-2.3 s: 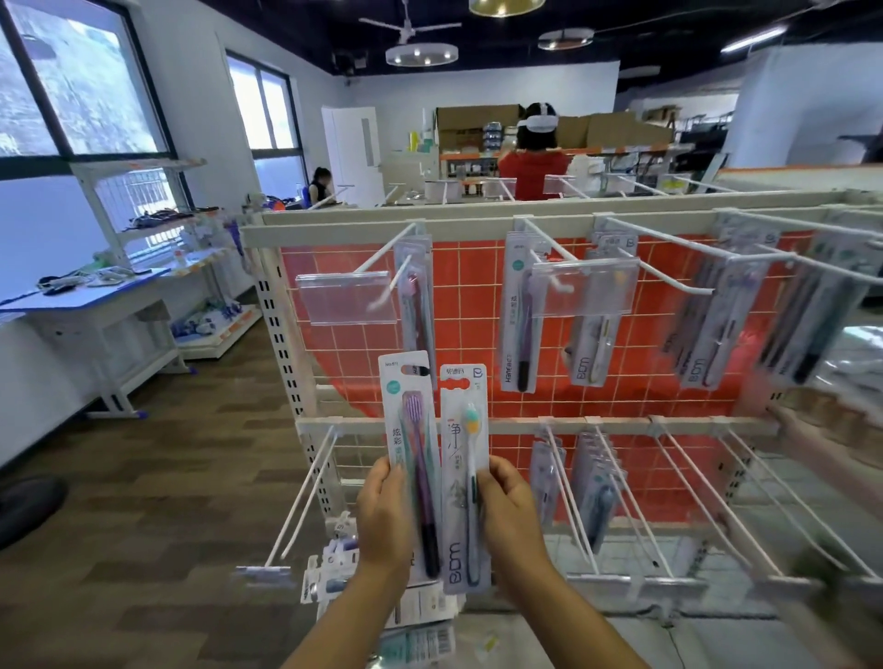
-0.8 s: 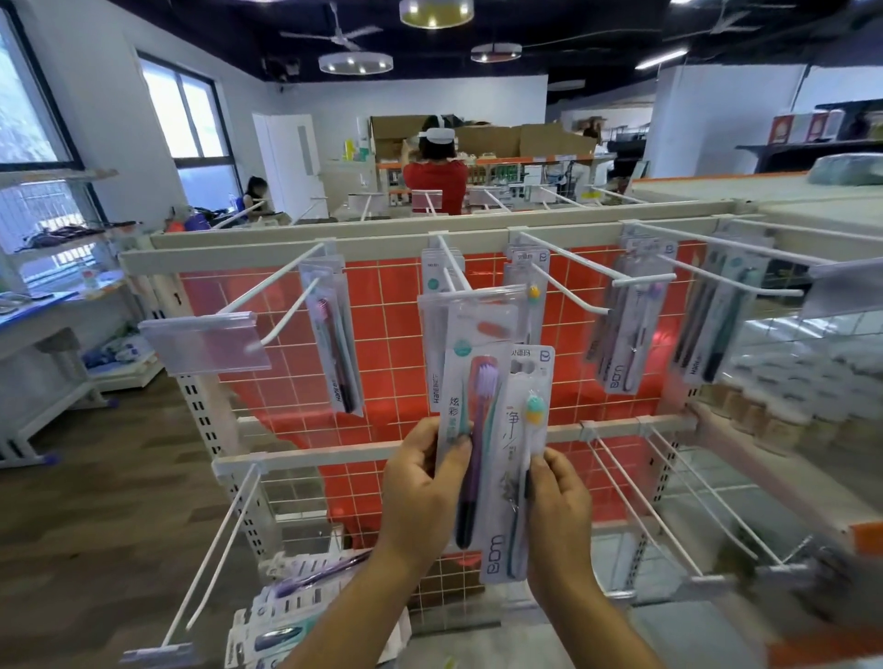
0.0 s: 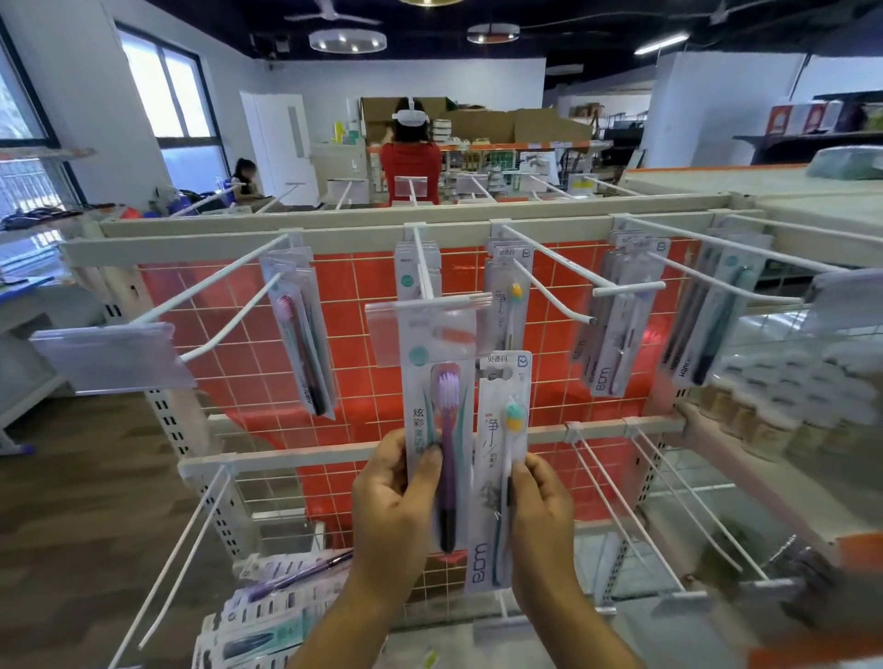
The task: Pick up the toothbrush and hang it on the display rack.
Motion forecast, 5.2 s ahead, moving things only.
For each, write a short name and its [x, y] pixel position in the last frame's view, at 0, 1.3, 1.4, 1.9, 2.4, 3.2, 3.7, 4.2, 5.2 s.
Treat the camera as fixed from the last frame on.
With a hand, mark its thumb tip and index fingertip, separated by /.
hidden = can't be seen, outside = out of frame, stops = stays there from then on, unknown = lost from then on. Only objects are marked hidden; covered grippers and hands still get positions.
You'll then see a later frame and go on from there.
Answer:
purple toothbrush pack: [440, 428] [433, 428] [432, 425] [427, 369] [422, 350] [404, 337] stops
teal and white toothbrush pack: [499, 469] [504, 474] [505, 470] [516, 469] [527, 478] [557, 511] [618, 516] [632, 538] outside
left hand: [438, 447]/[449, 436] [436, 434]/[444, 422] [433, 422]/[444, 415] [421, 351]/[431, 383] [426, 342]/[432, 362] [477, 479]/[480, 471] [603, 496]/[615, 502] [615, 530]/[629, 530] outside
right hand: [513, 459]/[488, 474] [518, 459]/[495, 472] [520, 459]/[496, 471] [527, 455]/[504, 468] [539, 468]/[518, 483] [569, 498]/[549, 510] [628, 503]/[610, 504] [643, 534]/[629, 533] [675, 664]/outside

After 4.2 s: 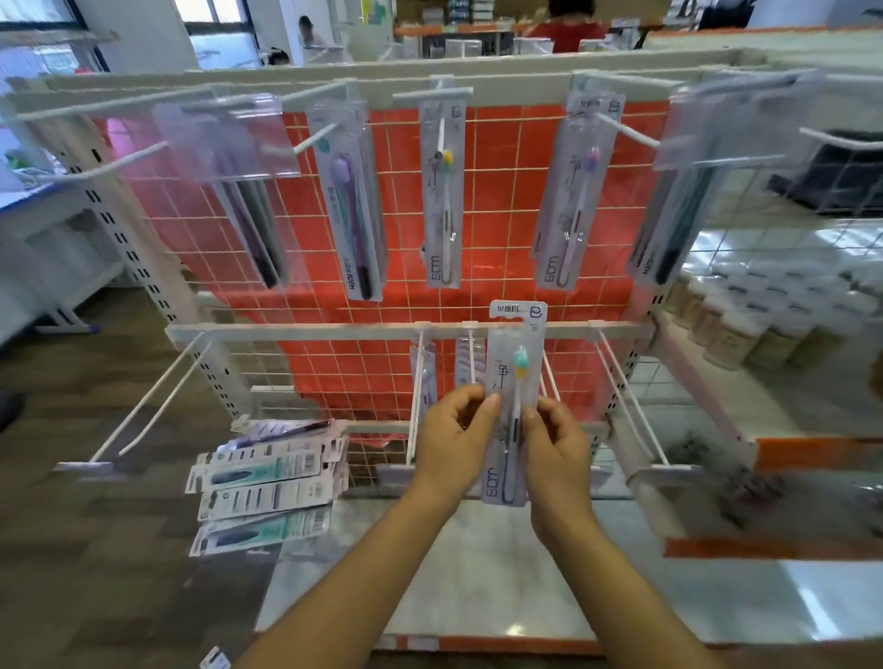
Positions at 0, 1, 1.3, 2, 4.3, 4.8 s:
teal and white toothbrush pack: [512, 403] [535, 514] [524, 516] [526, 520] [528, 373] [527, 360]
left hand: [496, 394]/[509, 394] [528, 524]/[533, 521] [517, 521]/[523, 525] [520, 529]/[530, 517] [512, 448]/[513, 433] [525, 416]/[523, 398]
right hand: [526, 402]/[511, 399] [549, 517]/[536, 521] [541, 525]/[528, 526] [533, 521]/[523, 518] [539, 382]/[533, 388] [538, 371]/[533, 377]

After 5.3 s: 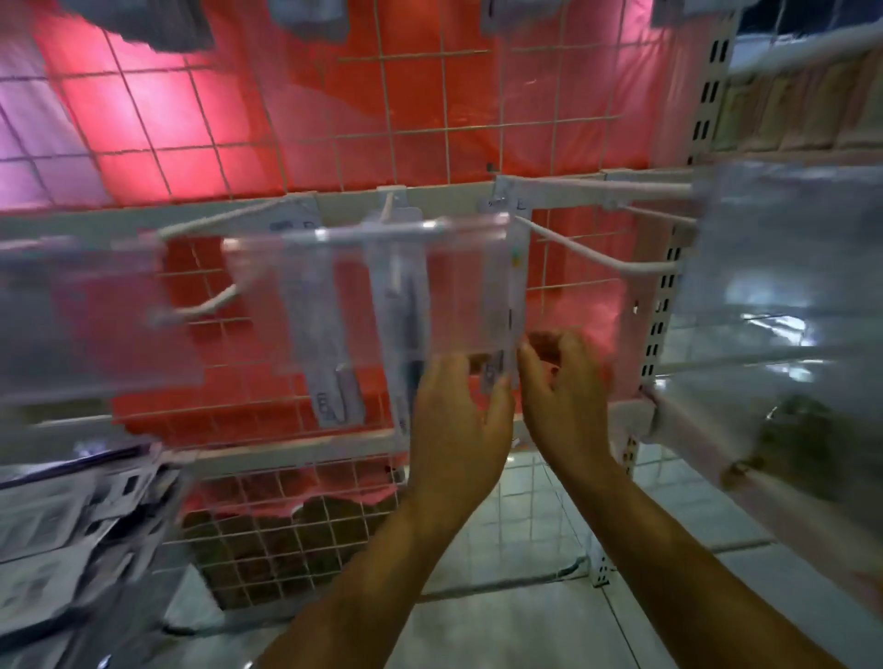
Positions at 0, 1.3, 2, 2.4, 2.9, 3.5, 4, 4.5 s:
yellow and white toothbrush pack: outside outside outside outside outside outside outside [218, 447]
teal and white toothbrush pack: hidden hidden hidden hidden hidden outside outside [129, 577]
left hand: [510, 370]/[505, 343] outside outside outside outside outside outside [193, 569]/[195, 532]
right hand: [521, 344]/[516, 341] outside outside outside outside outside outside [240, 619]/[220, 576]

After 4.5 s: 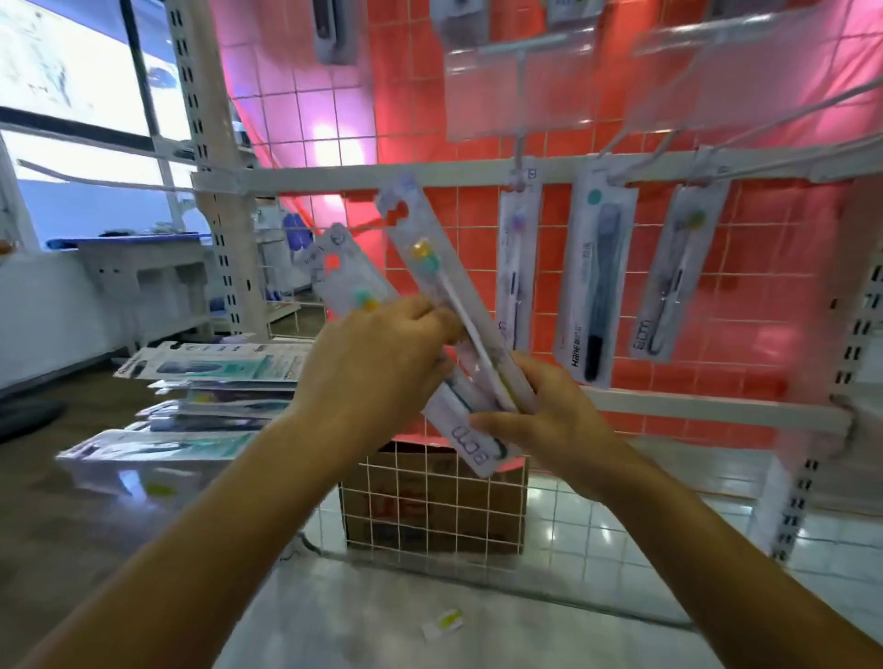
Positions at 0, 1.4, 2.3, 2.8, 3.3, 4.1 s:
yellow and white toothbrush pack: [457, 303] [573, 368] [621, 401] [642, 381] [636, 401] [623, 383]
teal and white toothbrush pack: [407, 356] [514, 400] [570, 431] [614, 419] [683, 440] [715, 399]
left hand: [442, 367]/[452, 337] [530, 375]/[536, 359] [586, 404]/[597, 402] [644, 395]/[611, 348] [629, 391]/[633, 397] [623, 374]/[629, 377]
right hand: [461, 418]/[463, 372] [576, 416]/[546, 405] [615, 433]/[591, 411] [625, 441]/[625, 412] [700, 399]/[658, 407] [717, 404]/[726, 378]

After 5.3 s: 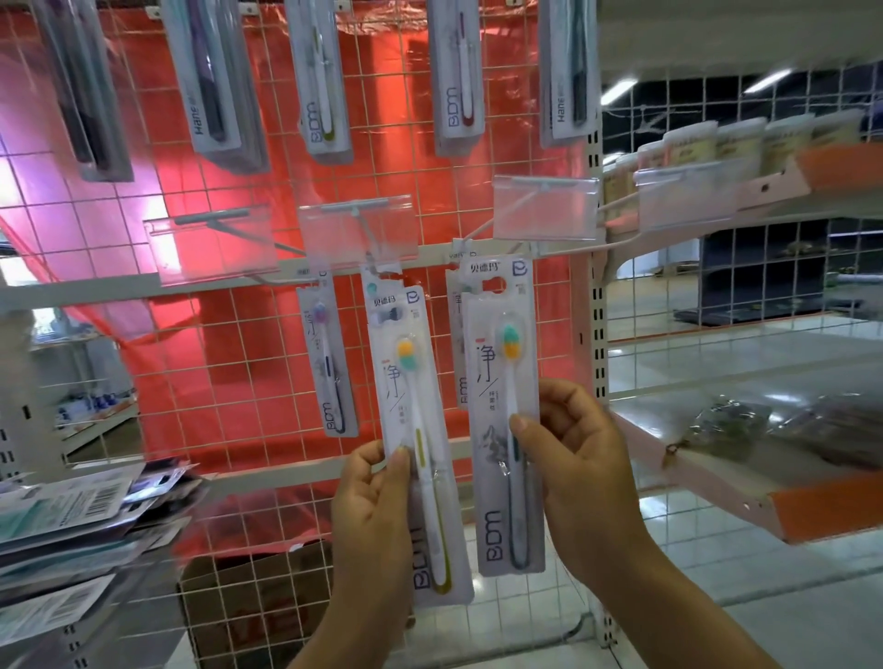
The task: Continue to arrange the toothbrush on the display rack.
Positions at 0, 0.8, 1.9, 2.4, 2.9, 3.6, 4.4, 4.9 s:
yellow and white toothbrush pack: [418, 444] [406, 457] [402, 452] [398, 444] [397, 432] [401, 429] [382, 471] [338, 460]
teal and white toothbrush pack: [502, 414] [515, 369] [492, 349] [476, 338] [475, 334] stops
left hand: [405, 446]/[417, 443] [393, 456]/[409, 461] [386, 449]/[402, 456] [385, 442]/[397, 444] [389, 432]/[398, 429] [390, 430]/[399, 430] [371, 472]/[380, 466] [319, 469]/[330, 465]
right hand: [509, 414]/[508, 392] [521, 351]/[523, 338] [499, 341]/[499, 320] [481, 335]/[486, 312] [478, 330]/[490, 312] [479, 356]/[495, 344] [391, 446]/[370, 460] [347, 452]/[333, 470]

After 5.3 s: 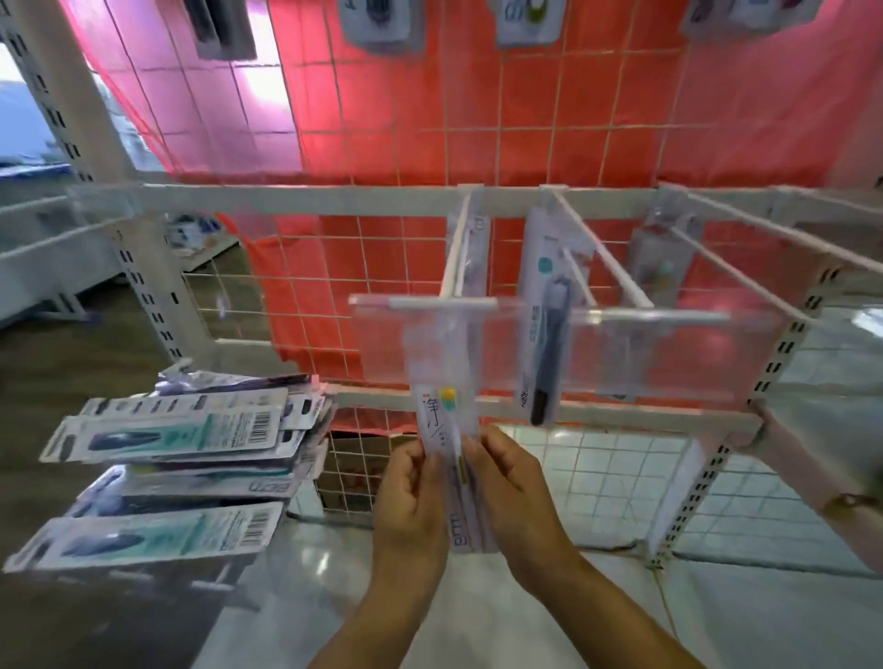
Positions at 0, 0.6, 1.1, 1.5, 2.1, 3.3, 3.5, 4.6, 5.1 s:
yellow and white toothbrush pack: [453, 444] [332, 452] [143, 249] outside outside hidden hidden outside outside
left hand: [441, 444]/[451, 450] [314, 458]/[332, 452] [117, 260]/[158, 255] outside outside unknown
right hand: [458, 432]/[442, 447] [343, 430]/[318, 456] [98, 234]/[95, 182] outside outside unknown

